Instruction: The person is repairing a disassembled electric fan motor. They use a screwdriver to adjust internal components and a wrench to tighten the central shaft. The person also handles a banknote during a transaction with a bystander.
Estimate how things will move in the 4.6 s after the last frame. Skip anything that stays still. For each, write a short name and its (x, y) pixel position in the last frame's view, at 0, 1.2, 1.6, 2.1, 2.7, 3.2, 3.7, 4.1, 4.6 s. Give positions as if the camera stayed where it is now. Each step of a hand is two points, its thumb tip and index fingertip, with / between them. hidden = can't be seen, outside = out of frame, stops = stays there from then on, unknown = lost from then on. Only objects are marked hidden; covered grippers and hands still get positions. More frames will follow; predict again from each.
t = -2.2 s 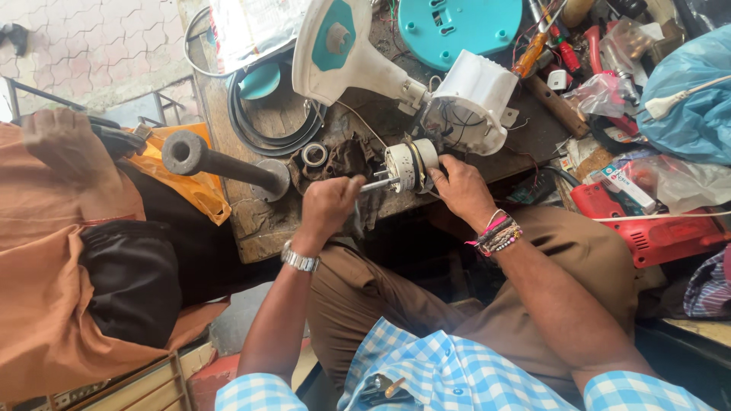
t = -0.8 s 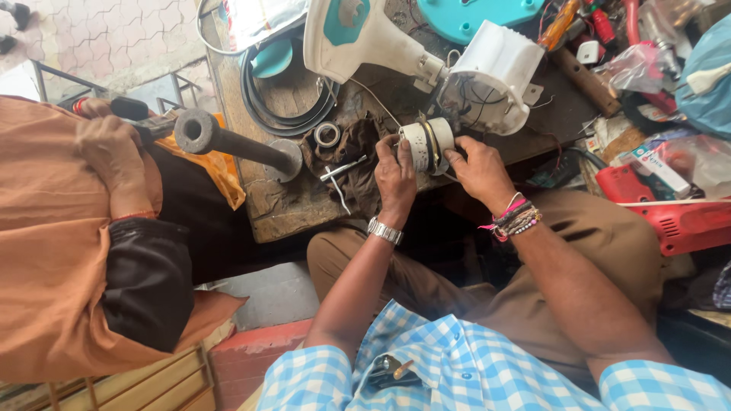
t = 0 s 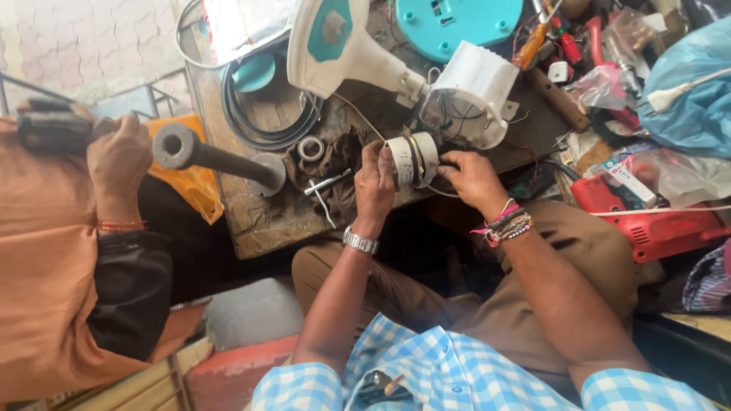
left hand: (386, 151)/(383, 144) (398, 176)/(391, 175) (398, 176)/(391, 175) (398, 176)/(391, 174) (398, 176)/(394, 174) stops

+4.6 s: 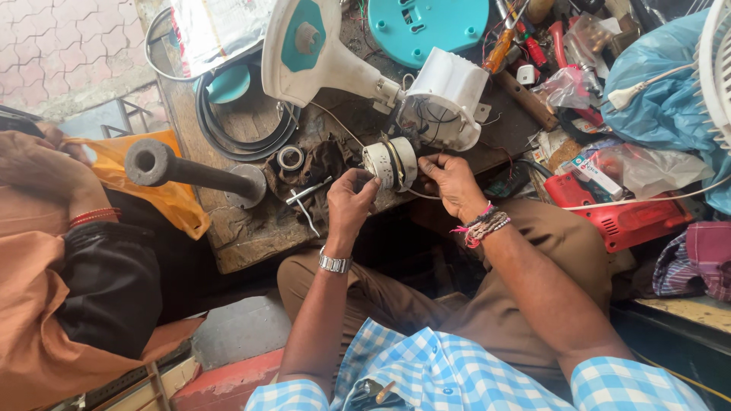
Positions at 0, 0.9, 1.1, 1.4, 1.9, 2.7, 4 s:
long thin motor bolt: hidden hidden hidden hidden hidden (444, 165) (361, 192)
left hand: (377, 178)/(376, 179) (357, 184)/(356, 185) (354, 190)/(355, 190) (357, 183)/(358, 181) (367, 180)/(367, 182) (350, 176)/(350, 172) (348, 202)/(352, 197)
right hand: (422, 161)/(419, 162) (434, 161)/(431, 159) (435, 158)/(432, 155) (428, 162)/(427, 158) (433, 161)/(437, 154) (467, 141)/(480, 140) (375, 289)/(366, 261)

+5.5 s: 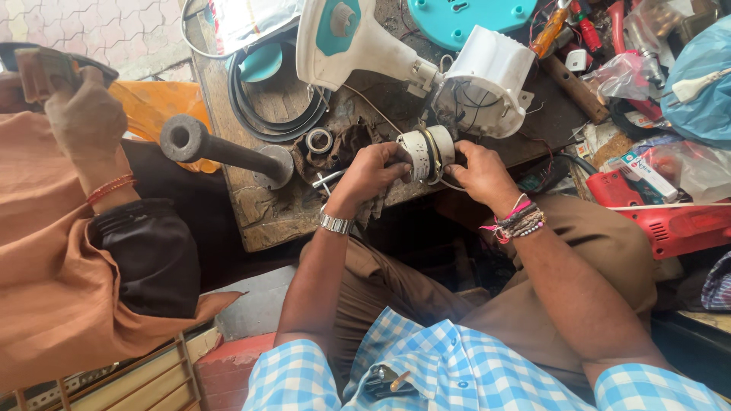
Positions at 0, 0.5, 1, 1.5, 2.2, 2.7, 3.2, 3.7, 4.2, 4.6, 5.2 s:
left hand: (410, 166)/(409, 163) (382, 175)/(385, 172) (387, 176)/(387, 171) (387, 170)/(389, 180) (418, 167)/(410, 185) (417, 190)/(410, 171) (367, 156)/(365, 156) (428, 160)/(426, 155) (424, 159)/(418, 147) (420, 176)/(408, 168) (419, 176)/(410, 171)
right hand: (446, 167)/(451, 151) (452, 169)/(457, 156) (450, 169)/(454, 158) (449, 170)/(451, 155) (447, 171)/(450, 156) (463, 160)/(456, 154) (462, 164)/(470, 146) (451, 158)/(443, 141) (464, 149)/(465, 139) (460, 163)/(464, 155) (467, 159)/(460, 151)

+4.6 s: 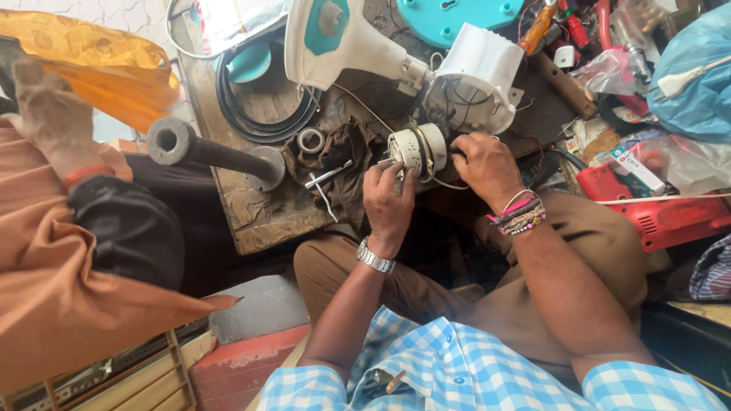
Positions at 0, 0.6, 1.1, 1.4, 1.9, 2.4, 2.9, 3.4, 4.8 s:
purple 100-rupee banknote: hidden hidden hidden hidden hidden hidden (67, 91) (67, 91) (407, 183)
left hand: (413, 170)/(401, 162) (412, 170)/(403, 165) (412, 171)/(404, 163) (411, 170)/(404, 162) (414, 170)/(406, 161) (412, 169)/(405, 159) (412, 168)/(405, 158) (411, 169)/(404, 160) (408, 190)/(387, 169)
right hand: (453, 157)/(457, 148) (460, 152)/(453, 144) (453, 154)/(449, 149) (454, 156)/(452, 149) (457, 141)/(451, 156) (502, 133)/(483, 140) (499, 136)/(480, 142) (490, 138)/(476, 144) (419, 167)/(426, 178)

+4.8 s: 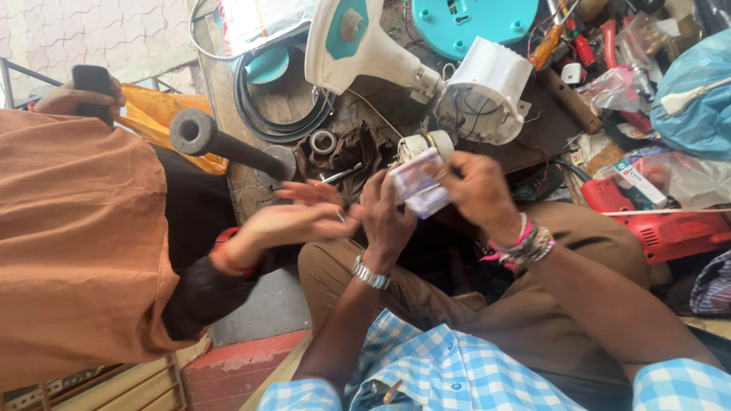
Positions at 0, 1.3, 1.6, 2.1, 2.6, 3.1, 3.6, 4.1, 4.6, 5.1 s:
T-handle socket wrench: (338, 176) (338, 176) (338, 176) (338, 176) (338, 176) (342, 173) (316, 183) (260, 209) (377, 164) (501, 143)
purple 100-rupee banknote: (420, 183) (407, 194) (404, 175) (373, 160) (378, 169) (378, 169) (371, 192) (304, 150) (327, 134) (327, 134)
left hand: (417, 191)/(398, 169) (371, 198)/(377, 191) (358, 191)/(367, 184) (369, 169)/(341, 154) (427, 173)/(418, 160) (338, 191)/(324, 174) (304, 195)/(296, 180) (250, 224)/(234, 208) (387, 200)/(384, 185) (420, 164)/(404, 151)
right hand: (431, 168)/(437, 179) (449, 183)/(447, 175) (462, 164)/(457, 156) (466, 162)/(468, 147) (475, 153)/(466, 148) (479, 147)/(483, 138) (387, 203)/(371, 184) (328, 174)/(307, 143) (398, 173)/(369, 168) (504, 139)/(510, 137)

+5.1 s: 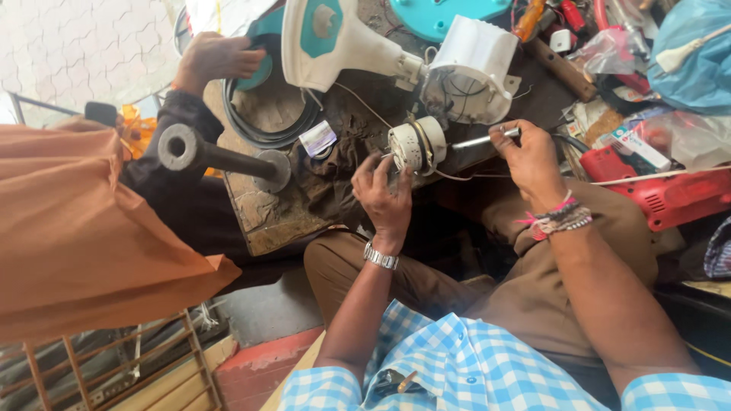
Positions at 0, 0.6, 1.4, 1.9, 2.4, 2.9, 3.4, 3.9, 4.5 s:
white cylindrical fan motor: (417, 146) (416, 153) (405, 160) (403, 164) (400, 164) (394, 167) (401, 168) (404, 165) (405, 163)
T-handle socket wrench: (487, 140) (476, 148) (468, 153) (457, 162) (461, 162) (449, 165) (459, 169) (466, 166) (458, 169)
left hand: (407, 169)/(390, 158) (412, 169)/(403, 167) (396, 176)/(388, 171) (395, 177)/(388, 172) (388, 179)/(382, 172) (376, 183)/(370, 177) (391, 179)/(384, 174) stops
right hand: (489, 136)/(496, 133) (494, 137)/(491, 140) (486, 159)/(472, 142) (475, 160)/(466, 146) (472, 169)/(478, 132) (474, 169)/(467, 157) (474, 155)/(478, 170) (480, 164)/(476, 162) (468, 161)/(466, 149)

